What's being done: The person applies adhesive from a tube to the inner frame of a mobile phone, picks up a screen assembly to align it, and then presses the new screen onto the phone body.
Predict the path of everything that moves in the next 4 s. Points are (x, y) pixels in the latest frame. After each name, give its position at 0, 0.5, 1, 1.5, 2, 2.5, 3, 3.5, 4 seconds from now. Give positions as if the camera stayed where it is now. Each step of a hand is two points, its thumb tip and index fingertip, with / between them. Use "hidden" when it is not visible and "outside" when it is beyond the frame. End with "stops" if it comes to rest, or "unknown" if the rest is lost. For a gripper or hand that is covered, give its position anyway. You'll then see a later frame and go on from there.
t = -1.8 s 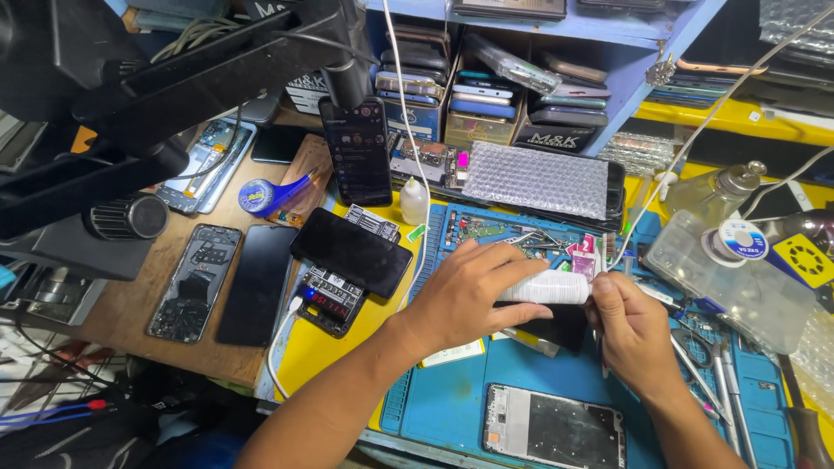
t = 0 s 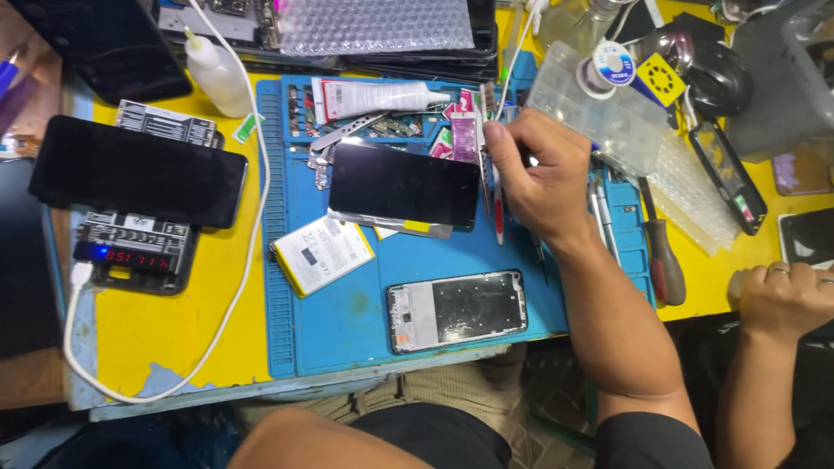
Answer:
dark phone with teal edges: (23, 267) (23, 267) (23, 267) (23, 267) (23, 267) (23, 267) (23, 267) (1, 242) outside
right hand: (494, 124)/(507, 160) (494, 125)/(505, 164) (479, 135)/(485, 164) (486, 120)/(487, 145) (491, 118)/(490, 139) (491, 117)/(493, 136) (494, 118)/(498, 142) (496, 114)/(493, 137) (501, 116)/(496, 138)

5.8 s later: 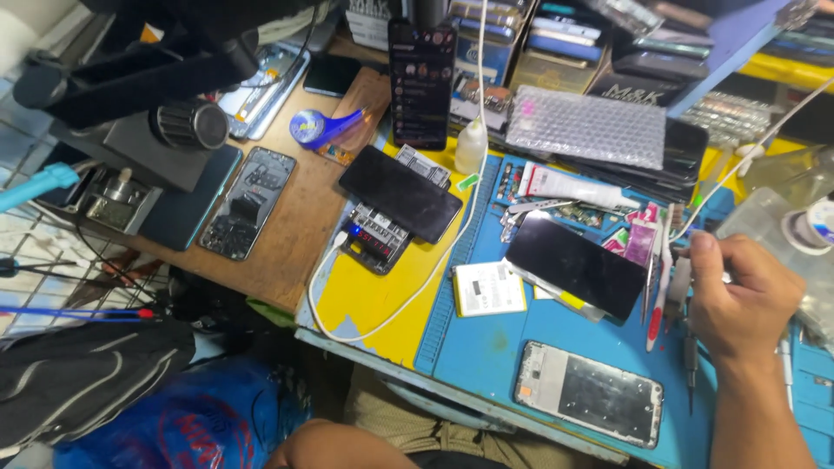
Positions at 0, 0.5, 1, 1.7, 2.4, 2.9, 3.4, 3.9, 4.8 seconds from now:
replacement screen assembly: (575, 266) (575, 266) (592, 276) (595, 286) (658, 310) (648, 315) (620, 310) (627, 320) (658, 311)
right hand: (703, 231)/(693, 259) (729, 250)/(725, 282) (692, 284)/(708, 270) (623, 316)/(649, 263) (778, 316)/(667, 288) (770, 315)/(677, 287) (763, 321)/(670, 291) (756, 323)/(661, 300) (785, 321)/(670, 289)

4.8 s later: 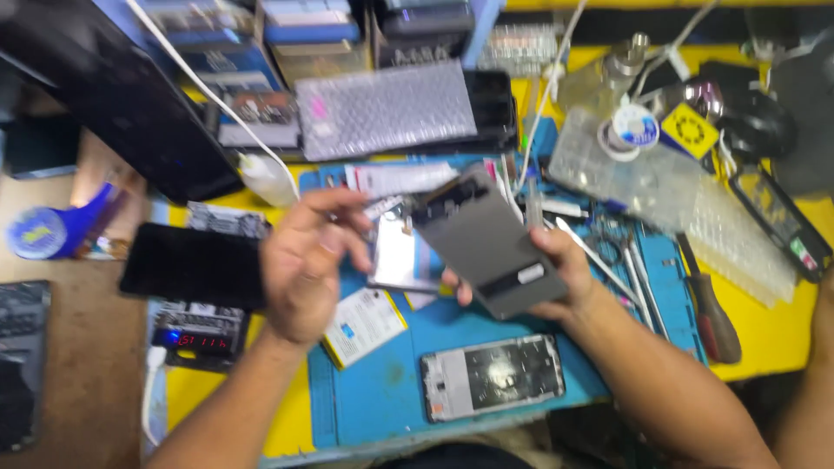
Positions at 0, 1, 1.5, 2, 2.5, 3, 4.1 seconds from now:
replacement screen assembly: (489, 242) (525, 289) (528, 291) (529, 296) (528, 295) (520, 298) (515, 255)
phone body with exposed inner frame: (493, 378) (493, 378) (493, 378) (493, 378) (493, 378) (488, 394) (521, 416)
left hand: (342, 238)/(358, 205) (459, 457)/(432, 369) (445, 450)/(420, 365) (445, 447)/(425, 360) (445, 445)/(427, 360) (440, 449)/(429, 371) outside/(481, 367)
right hand: (538, 238)/(454, 241) (559, 255)/(478, 290) (557, 257)/(485, 297) (560, 261)/(489, 304) (561, 261)/(486, 300) (562, 267)/(489, 302) (575, 237)/(472, 247)

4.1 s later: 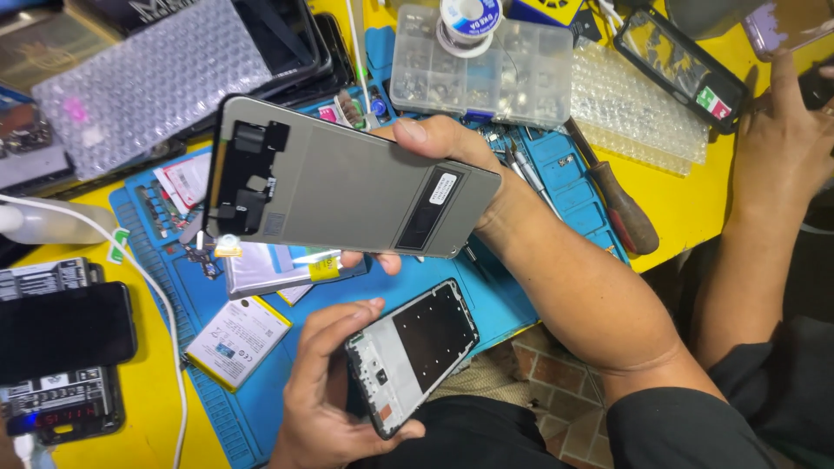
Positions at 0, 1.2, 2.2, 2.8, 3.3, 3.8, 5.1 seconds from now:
replacement screen assembly: (352, 182) (303, 293) (283, 360) (256, 384) (235, 416) (232, 420) (222, 433)
phone body with exposed inner frame: (412, 353) (221, 434) (237, 407) (238, 412) (241, 416) (241, 416) (233, 426)
left hand: (421, 433)/(364, 314) outside/(170, 341) outside/(173, 350) outside/(158, 370) outside/(128, 396) outside/(126, 402) outside/(124, 410)
right hand: (402, 140)/(310, 188) (341, 292)/(294, 301) (317, 398)/(252, 355) (312, 416)/(247, 370) (313, 428)/(244, 390) (311, 429)/(239, 395) (307, 435)/(232, 408)

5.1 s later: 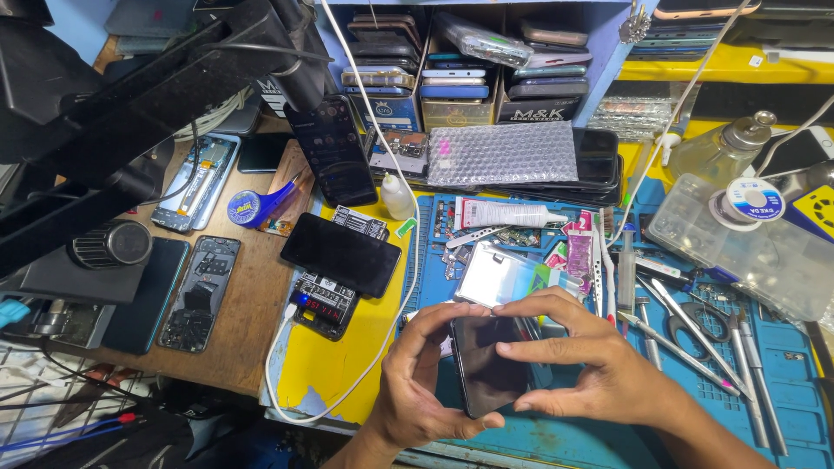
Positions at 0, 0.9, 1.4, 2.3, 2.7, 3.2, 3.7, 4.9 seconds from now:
replacement screen assembly: (495, 362) (490, 370) (492, 376) (489, 363) (483, 343) (478, 340) (477, 339) (439, 361)
phone body with exposed inner frame: (491, 365) (488, 373) (490, 378) (489, 363) (483, 341) (478, 338) (477, 337) (439, 361)
left hand: (494, 424)/(464, 311) (494, 436)/(468, 315) (493, 443)/(460, 317) (472, 443)/(470, 328) (458, 375)/(459, 335) (451, 371)/(453, 337) (449, 373)/(451, 337) (381, 381)/(386, 369)
right hand: (522, 408)/(502, 352) (518, 411)/(500, 361) (519, 416)/(499, 367) (504, 395)/(491, 365) (497, 374)/(476, 358) (506, 359)/(470, 354) (515, 361)/(469, 351) (547, 347)/(523, 326)

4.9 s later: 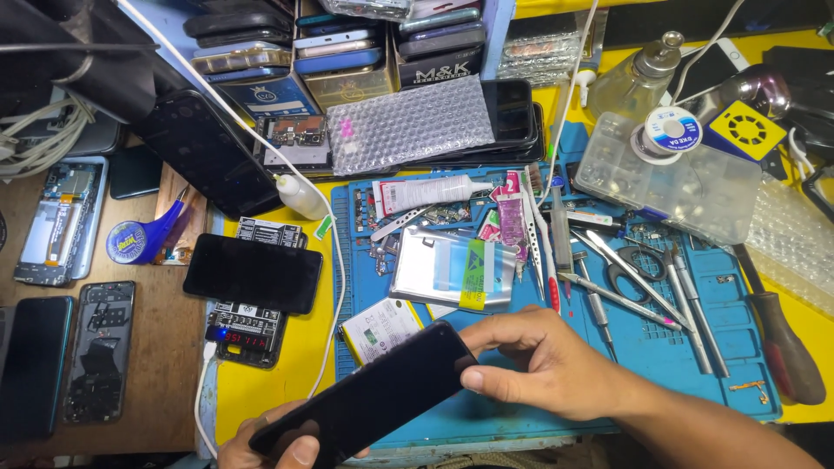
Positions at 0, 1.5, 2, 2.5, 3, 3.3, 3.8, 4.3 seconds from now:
replacement screen assembly: (365, 401) (383, 380) (393, 350) (396, 343) (363, 352) (369, 371) (399, 382) (401, 388)
phone body with exposed inner frame: (365, 401) (383, 380) (393, 352) (396, 346) (363, 352) (369, 371) (398, 382) (400, 388)
left hand: (313, 428)/(322, 406) (312, 407)/(350, 400) (305, 387)/(346, 377) (307, 391)/(342, 369) (304, 424)/(325, 378) (300, 458)/(311, 424) outside/(301, 404) outside/(308, 408)
right hand: (466, 380)/(439, 356) (462, 322)/(445, 346) (467, 292)/(447, 311) (466, 281)/(448, 290) (448, 310)/(437, 310) (442, 305)/(415, 306) (457, 296)/(427, 296) (459, 301)/(430, 298)

